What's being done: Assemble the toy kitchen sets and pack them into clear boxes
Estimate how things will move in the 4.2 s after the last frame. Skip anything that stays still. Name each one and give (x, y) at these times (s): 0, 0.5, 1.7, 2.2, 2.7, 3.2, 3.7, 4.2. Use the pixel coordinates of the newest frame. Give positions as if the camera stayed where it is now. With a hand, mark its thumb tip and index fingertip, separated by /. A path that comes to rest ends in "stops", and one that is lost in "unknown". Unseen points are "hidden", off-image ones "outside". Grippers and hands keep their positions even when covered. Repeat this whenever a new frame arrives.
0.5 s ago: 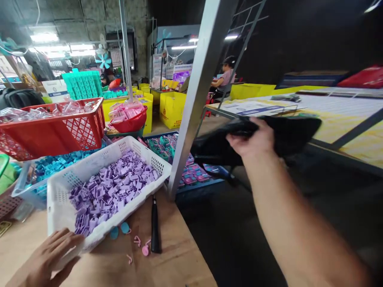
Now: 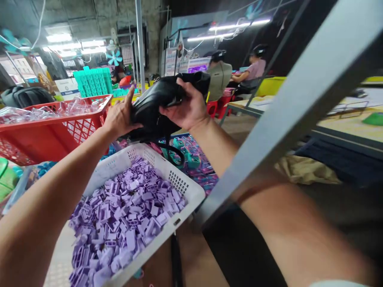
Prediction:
black bag: (165, 104) (148, 123) (138, 144) stops
white basket of purple parts: (123, 219) (123, 219) (123, 219) (101, 232) (99, 241) (118, 238) (134, 231) (150, 263)
left hand: (146, 123)/(133, 94) (133, 114)/(137, 114) (76, 190)/(87, 165) (26, 273)/(33, 226) (21, 266)/(21, 224) (39, 263)/(49, 227) outside outside
right hand: (180, 82)/(169, 86) (170, 116)/(165, 121) (255, 168)/(239, 161) (186, 246)/(180, 232) (158, 198)/(158, 192) outside/(207, 258) (170, 228)/(174, 214) (151, 205)/(158, 189)

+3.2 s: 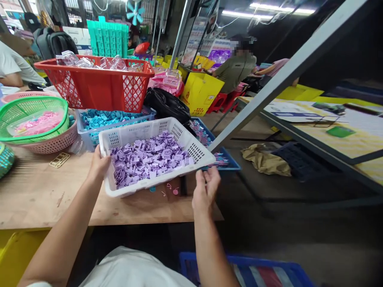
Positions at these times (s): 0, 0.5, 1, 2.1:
white basket of purple parts: (154, 157) (156, 163) (175, 167) hidden
left hand: (110, 159)/(108, 146) (94, 175)/(99, 172) (140, 201)/(137, 186) unknown
right hand: (197, 170)/(210, 162) (189, 153)/(191, 148) (182, 137)/(186, 131) outside

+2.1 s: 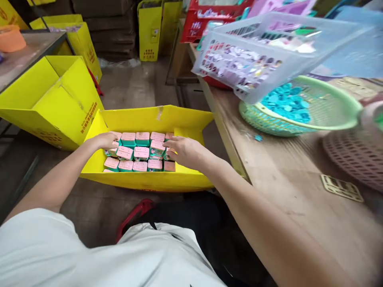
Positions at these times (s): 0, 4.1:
left hand: (117, 148)/(118, 142) (255, 134)/(290, 112)
right hand: (169, 149)/(165, 147) outside

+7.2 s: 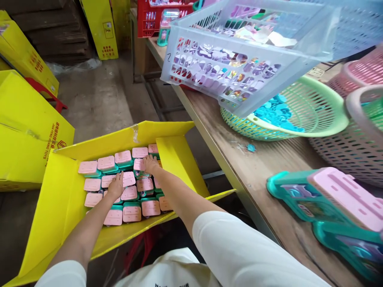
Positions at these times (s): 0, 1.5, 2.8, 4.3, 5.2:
pink and teal toy kitchen set: (126, 180) hidden outside outside outside

